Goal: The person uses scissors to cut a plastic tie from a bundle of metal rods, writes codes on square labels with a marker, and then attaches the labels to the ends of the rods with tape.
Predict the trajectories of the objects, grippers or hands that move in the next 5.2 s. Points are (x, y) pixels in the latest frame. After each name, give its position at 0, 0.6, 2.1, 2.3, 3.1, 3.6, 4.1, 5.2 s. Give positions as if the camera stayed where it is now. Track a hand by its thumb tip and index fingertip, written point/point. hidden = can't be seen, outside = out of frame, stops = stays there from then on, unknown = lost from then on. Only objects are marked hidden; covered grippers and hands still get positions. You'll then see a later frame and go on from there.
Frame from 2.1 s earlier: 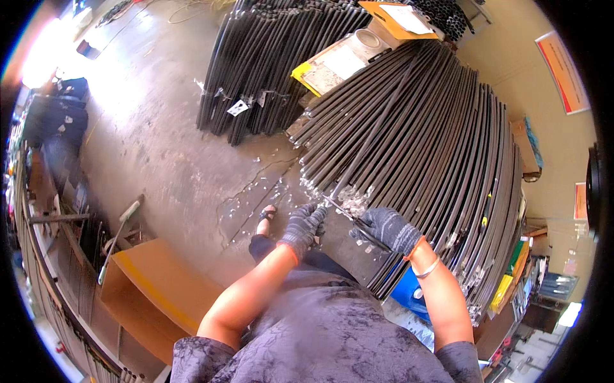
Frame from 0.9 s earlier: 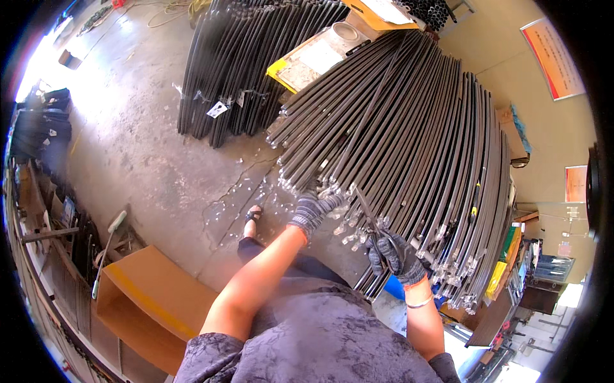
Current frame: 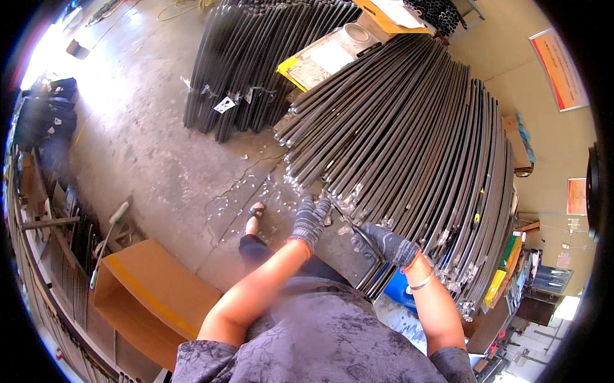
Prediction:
black-handled scissors: (356, 228) (351, 228) (377, 239) (371, 242) (371, 250) (373, 251) (364, 244) (360, 242)
left hand: (330, 200)/(322, 196) (317, 200)/(318, 202) (327, 205)/(333, 207) (340, 204)/(342, 208) (350, 205)/(346, 199) (351, 205)/(347, 199) (336, 216)/(330, 206) (326, 207)/(326, 207)
right hand: (365, 240)/(353, 229) (361, 230)/(347, 231) (387, 253)/(374, 256) (386, 256)/(374, 254) (385, 264)/(373, 267) (386, 268)/(376, 265) (366, 256)/(362, 246) (367, 255)/(358, 244)

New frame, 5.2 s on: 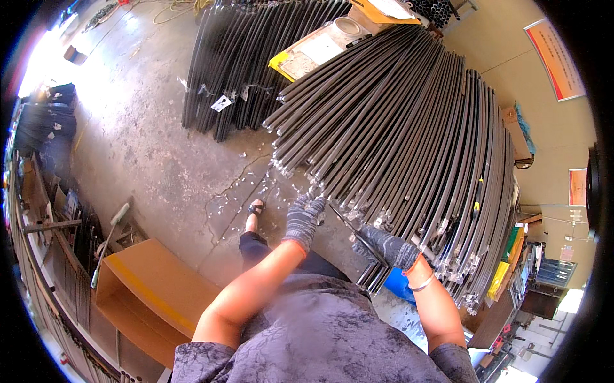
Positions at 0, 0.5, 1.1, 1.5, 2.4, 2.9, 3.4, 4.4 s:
black-handled scissors: (356, 233) (348, 230) (343, 232) (338, 233) (353, 240) (349, 233) (334, 229) (391, 247)
left hand: (320, 197)/(321, 197) (317, 211)/(321, 218) (323, 217)/(322, 228) (329, 229)/(324, 231) (311, 223)/(314, 213) (318, 230)/(319, 216) (311, 213)/(313, 214) (339, 219)/(335, 208)
right hand: (364, 245)/(354, 234) (355, 233)/(345, 234) (343, 240)/(350, 239) (349, 235)/(340, 234) (363, 253)/(359, 242) (355, 245)/(352, 244) (337, 236)/(337, 227) (400, 242)/(392, 252)

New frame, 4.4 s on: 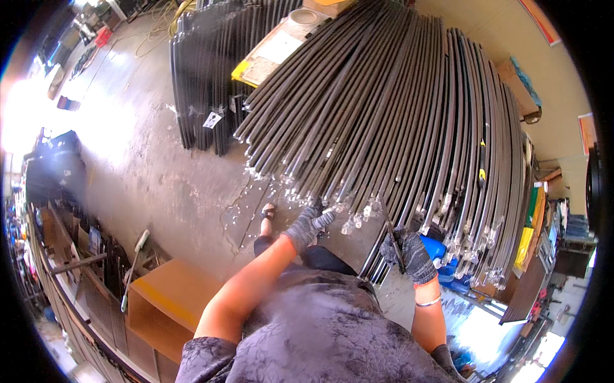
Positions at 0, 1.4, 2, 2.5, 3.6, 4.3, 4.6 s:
black-handled scissors: (391, 235) (356, 242) (358, 247) (350, 239) (371, 259) (357, 248) (390, 257)
left hand: (333, 213)/(331, 202) (333, 223)/(335, 222) (332, 224)/(333, 228) (324, 228)/(320, 224) (338, 241)/(339, 236) (337, 266)/(335, 244) (352, 243)/(337, 222)
right hand: (400, 228)/(392, 240) (362, 254)/(363, 250) (364, 255)/(361, 255) (355, 242)/(349, 248) (379, 270)/(378, 263) (365, 259)/(367, 252) (399, 266)/(393, 264)

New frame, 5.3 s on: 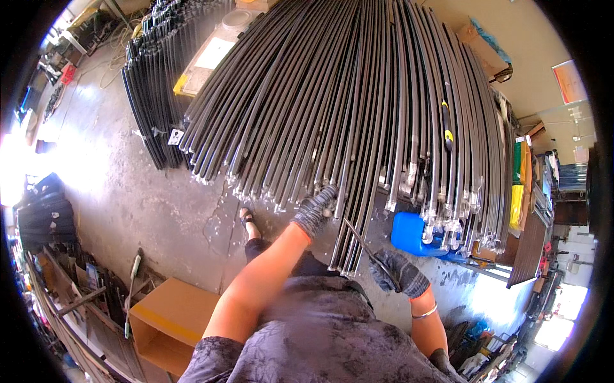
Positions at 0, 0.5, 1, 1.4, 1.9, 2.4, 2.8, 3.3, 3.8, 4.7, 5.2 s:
black-handled scissors: (367, 250) (351, 241) (344, 235) (351, 237) (341, 223) (343, 226) (349, 238) (330, 241) (331, 243) (390, 226) (402, 227)
left hand: (331, 185)/(332, 189) (317, 211)/(319, 212) (317, 216)/(318, 215) (309, 218)/(316, 218) (317, 236)/(318, 230) (315, 228)/(316, 226) (306, 230)/(308, 224) (300, 228)/(305, 230) (290, 223)/(293, 213) (293, 232)/(306, 234) (362, 254)/(363, 248)
right hand: (377, 272)/(374, 266) (360, 257)/(361, 250) (350, 246)/(350, 244) (360, 238)/(350, 245) (348, 233)/(347, 235) (346, 234)/(343, 239) (356, 244)/(352, 249) (335, 243)/(327, 248) (342, 256)/(338, 250) (396, 248)/(385, 237) (398, 245)/(400, 236)

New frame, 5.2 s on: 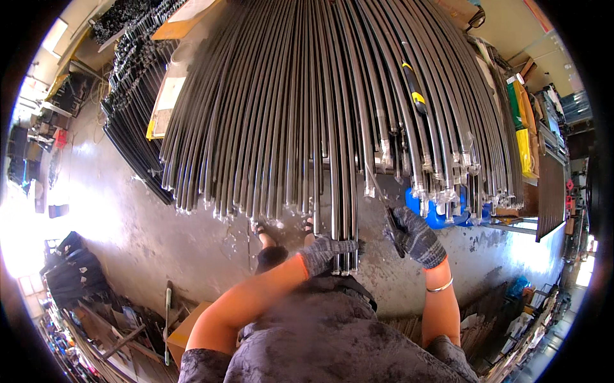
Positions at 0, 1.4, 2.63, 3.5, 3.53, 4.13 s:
black-handled scissors: (388, 211) (332, 73) (343, 80) (331, 79) stops
large bunch of dark metal rods: (251, 113) (251, 113) (251, 113) (261, 92) (262, 91) (283, 107)
small bunch of dark metal rods: (341, 158) (352, 129) (356, 129) (357, 123) stops
left hand: (355, 246)/(358, 240) (373, 250)/(343, 211) (370, 244)/(354, 209) (225, 131)/(196, 105) (230, 131)/(200, 103) (266, 163)/(245, 119)
right hand: (387, 231)/(389, 220) (342, 63)/(344, 63) (356, 81)/(350, 70) (284, 141)/(328, 123) (283, 142)/(324, 126) (304, 169)/(320, 153)

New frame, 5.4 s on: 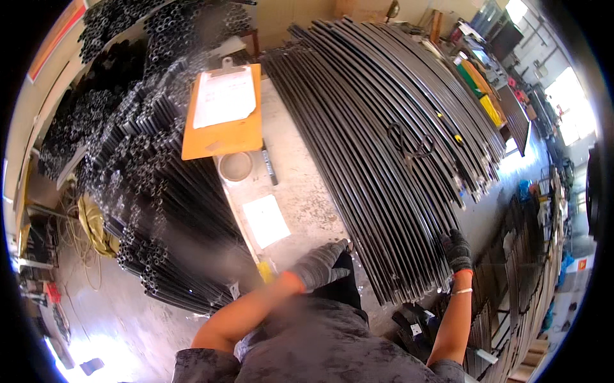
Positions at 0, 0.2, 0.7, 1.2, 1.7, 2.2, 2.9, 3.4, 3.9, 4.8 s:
black marker pen: (270, 166) (270, 166) (271, 169) (259, 164) (272, 146) (290, 150) (304, 213) (305, 219) (343, 196) (307, 198)
white square paper label: (266, 221) (266, 221) (266, 221) (266, 221) (266, 221) (266, 221) (266, 221) (266, 221) (266, 221) (282, 189)
left hand: (345, 272)/(345, 243) (313, 271)/(311, 243) (284, 245)/(274, 221) (291, 239)/(287, 221) (295, 236)/(287, 215) (297, 228)/(288, 210) (301, 230)/(291, 210) (309, 240)/(311, 229) (304, 241)/(304, 241) (282, 227)/(282, 207)
right hand: (442, 237)/(450, 231) (438, 230)/(447, 218) (275, 168)/(278, 161) (269, 178)/(263, 171) (279, 172)/(276, 155) (289, 179)/(288, 164) (316, 209)/(313, 204) (324, 190)/(325, 216) (376, 162)/(369, 190) (300, 215)/(299, 198)

